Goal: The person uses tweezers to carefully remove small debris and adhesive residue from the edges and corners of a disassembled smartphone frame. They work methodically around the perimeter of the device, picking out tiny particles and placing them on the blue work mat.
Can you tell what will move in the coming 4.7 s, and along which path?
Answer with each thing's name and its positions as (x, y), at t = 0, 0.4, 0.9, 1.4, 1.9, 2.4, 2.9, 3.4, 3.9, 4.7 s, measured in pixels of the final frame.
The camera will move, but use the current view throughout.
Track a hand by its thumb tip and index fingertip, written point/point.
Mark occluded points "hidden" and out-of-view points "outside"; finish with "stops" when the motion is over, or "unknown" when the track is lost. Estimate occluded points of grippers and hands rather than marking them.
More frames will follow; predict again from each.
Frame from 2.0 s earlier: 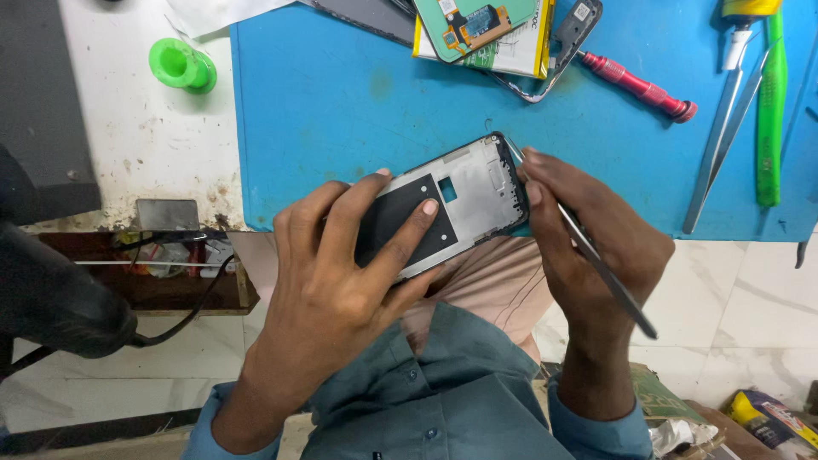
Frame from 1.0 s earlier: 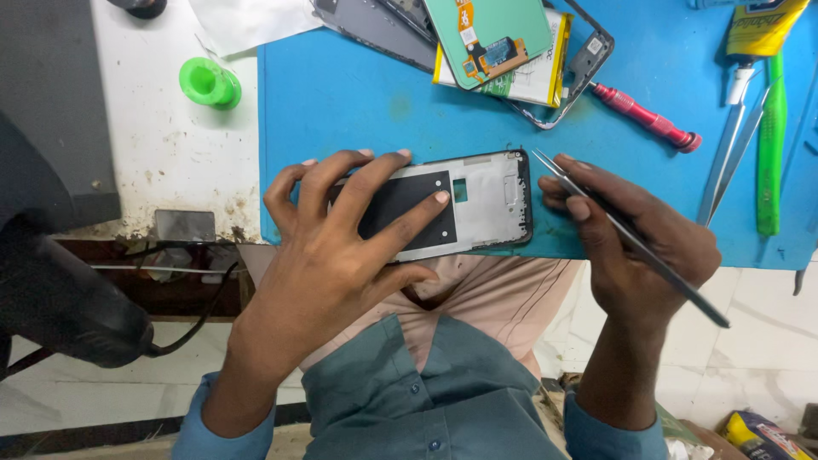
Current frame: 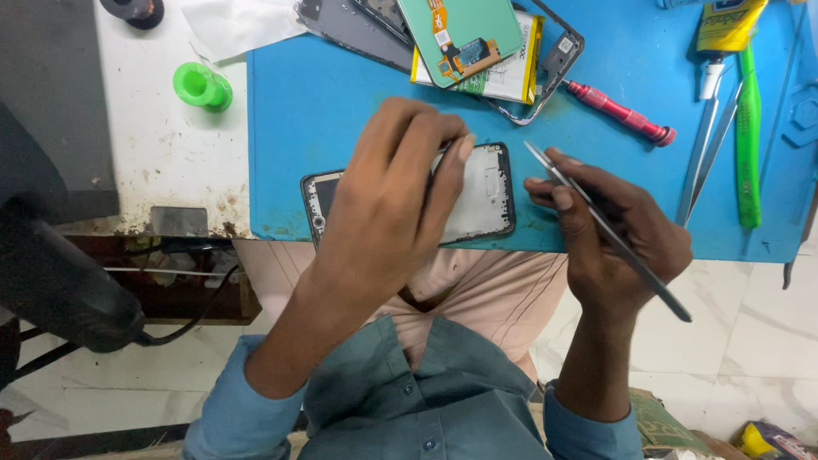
smartphone frame with silver and black inner plate: (409, 202) (404, 200) (388, 175) stops
dark metal tweezers: (607, 230) (629, 213) (598, 268) (600, 263) (593, 263) (548, 280) (557, 277) (596, 326) (628, 271) (626, 264)
left hand: (466, 159)/(454, 138) (412, 263)/(405, 163) (345, 213)/(407, 205) (345, 219)/(403, 211) (349, 216)/(404, 209) (352, 215)/(402, 211) (352, 219)/(401, 208) (481, 297)/(482, 275) (464, 205)/(481, 190) (457, 196)/(470, 178)
right hand: (563, 179)/(575, 162) (572, 187)/(584, 156) (535, 227)/(541, 211) (534, 225)/(542, 206) (531, 228)/(539, 210) (510, 235)/(512, 231) (522, 229)/(528, 228) (545, 304)/(544, 281) (583, 223)/(587, 207) (579, 217)/(584, 202)

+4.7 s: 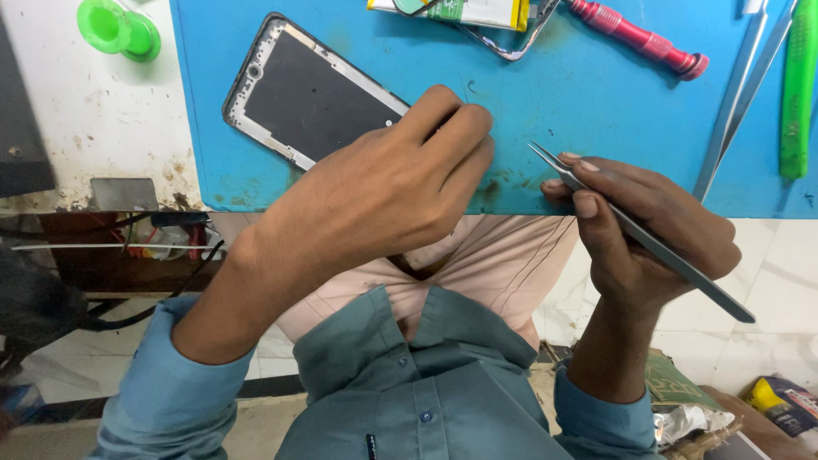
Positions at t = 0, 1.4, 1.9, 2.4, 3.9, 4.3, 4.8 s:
dark metal tweezers: (639, 233) (618, 242) (612, 247) (576, 246) (562, 246) (556, 242) (544, 234)
left hand: (441, 155)/(455, 132) (444, 178)/(458, 142) (453, 154)/(468, 127) (396, 197)/(378, 170) (404, 212)/(430, 192) stops
right hand: (585, 177)/(592, 159) (555, 190)/(567, 173) (551, 197)/(561, 180) (521, 197)/(532, 188) (509, 190)/(511, 179) (497, 183)/(501, 171) (492, 178)/(489, 162)

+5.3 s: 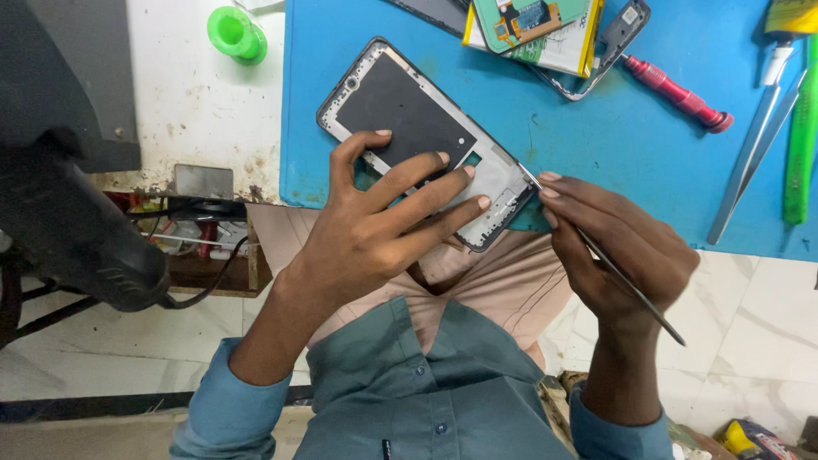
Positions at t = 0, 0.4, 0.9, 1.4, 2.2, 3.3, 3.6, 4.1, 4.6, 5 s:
dark metal tweezers: (601, 254) (601, 249) (603, 259) (586, 242) (585, 233) (568, 230) (556, 216) (564, 221) (625, 219) (646, 221)
left hand: (454, 230)/(478, 207) (456, 231)/(481, 209) (455, 231)/(480, 208) (457, 231)/(482, 207) (455, 230)/(477, 206) (452, 229)/(479, 204) (451, 230)/(476, 208) (452, 229)/(475, 207) (471, 214)/(477, 161) (467, 137)/(481, 112)
right hand: (547, 199)/(554, 189) (547, 203)/(552, 188) (545, 201)/(549, 187) (537, 192)/(534, 171) (539, 188)/(536, 165) (516, 174)/(509, 153) (506, 168)/(498, 147) (509, 169)/(504, 147) (573, 172)/(575, 148) (597, 167)/(596, 138)

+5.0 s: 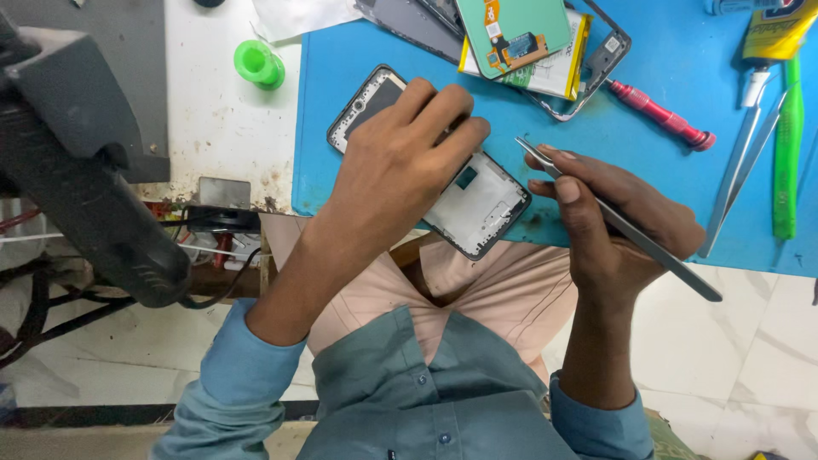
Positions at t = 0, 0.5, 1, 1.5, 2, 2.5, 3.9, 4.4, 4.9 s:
dark metal tweezers: (616, 218) (620, 214) (622, 215) (617, 216) (607, 278) (632, 278) (596, 265) (578, 260) (568, 265)
left hand: (458, 147)/(469, 125) (465, 129)/(462, 125) (461, 154)/(466, 130) (448, 152)/(463, 120) (470, 271)/(445, 217) (457, 227)/(440, 209) (486, 186)/(482, 164) (485, 247)/(495, 214) (483, 250)/(496, 209)
right hand: (570, 172)/(570, 147) (579, 163)/(577, 138) (581, 165)/(581, 139) (575, 168)/(578, 143) (543, 253)/(535, 237) (578, 236)/(589, 216) (545, 217)/(558, 207) (538, 211)/(542, 198) (535, 216)/(533, 203)

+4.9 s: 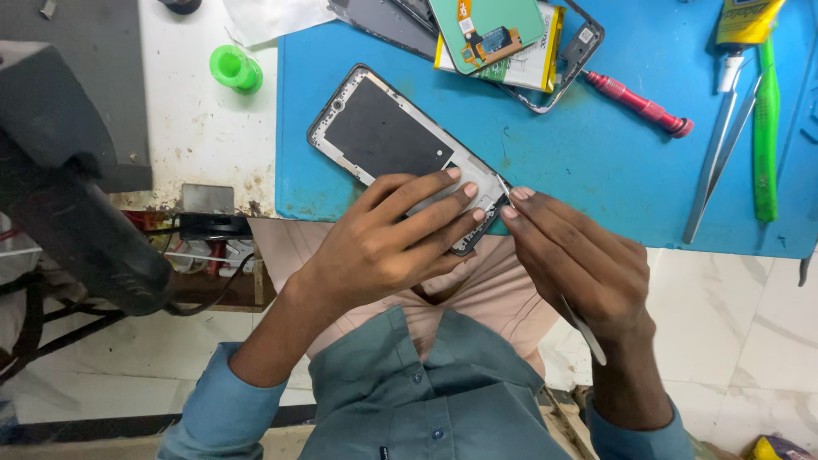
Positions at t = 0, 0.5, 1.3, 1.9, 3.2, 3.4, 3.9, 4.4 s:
dark metal tweezers: (550, 272) (557, 267) (579, 257) (547, 259) (524, 244) (547, 250) (559, 230) (555, 239)
right hand: (517, 223)/(512, 211) (515, 216)/(511, 204) (528, 216)/(529, 203) (511, 219)/(504, 200) (488, 204)/(482, 185) (499, 194)/(493, 179) (509, 192)/(500, 171) (501, 196)/(498, 178)

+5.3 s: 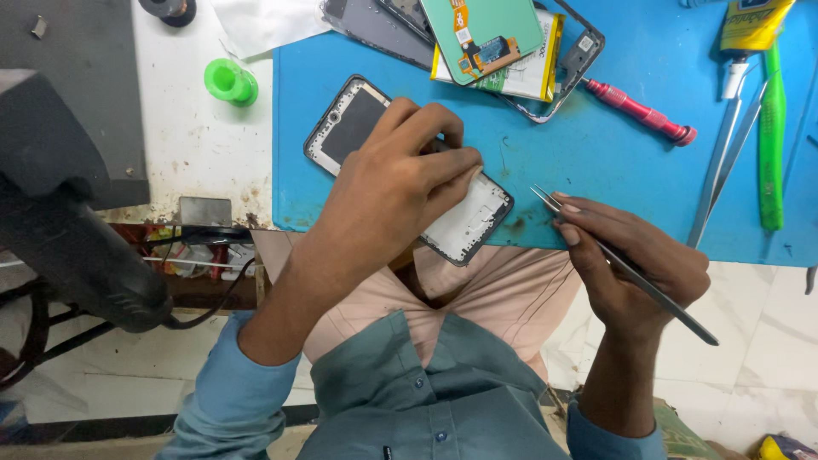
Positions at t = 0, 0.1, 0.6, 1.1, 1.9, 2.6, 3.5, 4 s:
smartphone frame with silver and black inner plate: (409, 170) (409, 170) (409, 170) (408, 167) (448, 211) stops
dark metal tweezers: (622, 264) (623, 265) (621, 260) (550, 236) (547, 268) (549, 266) (665, 340) (750, 392)
left hand: (471, 177)/(471, 162) (467, 173)/(469, 153) (466, 173)/(468, 157) (395, 170)/(330, 79) (439, 260)/(456, 218) (439, 273)/(455, 216) (437, 257)/(452, 215) (438, 273)/(451, 216)
right hand: (567, 218)/(576, 209) (565, 219)/(574, 212) (565, 214)/(576, 205) (498, 214)/(507, 178) (503, 222)/(503, 200) (502, 216)/(506, 199) outside/(805, 217) (793, 311)/(716, 228)

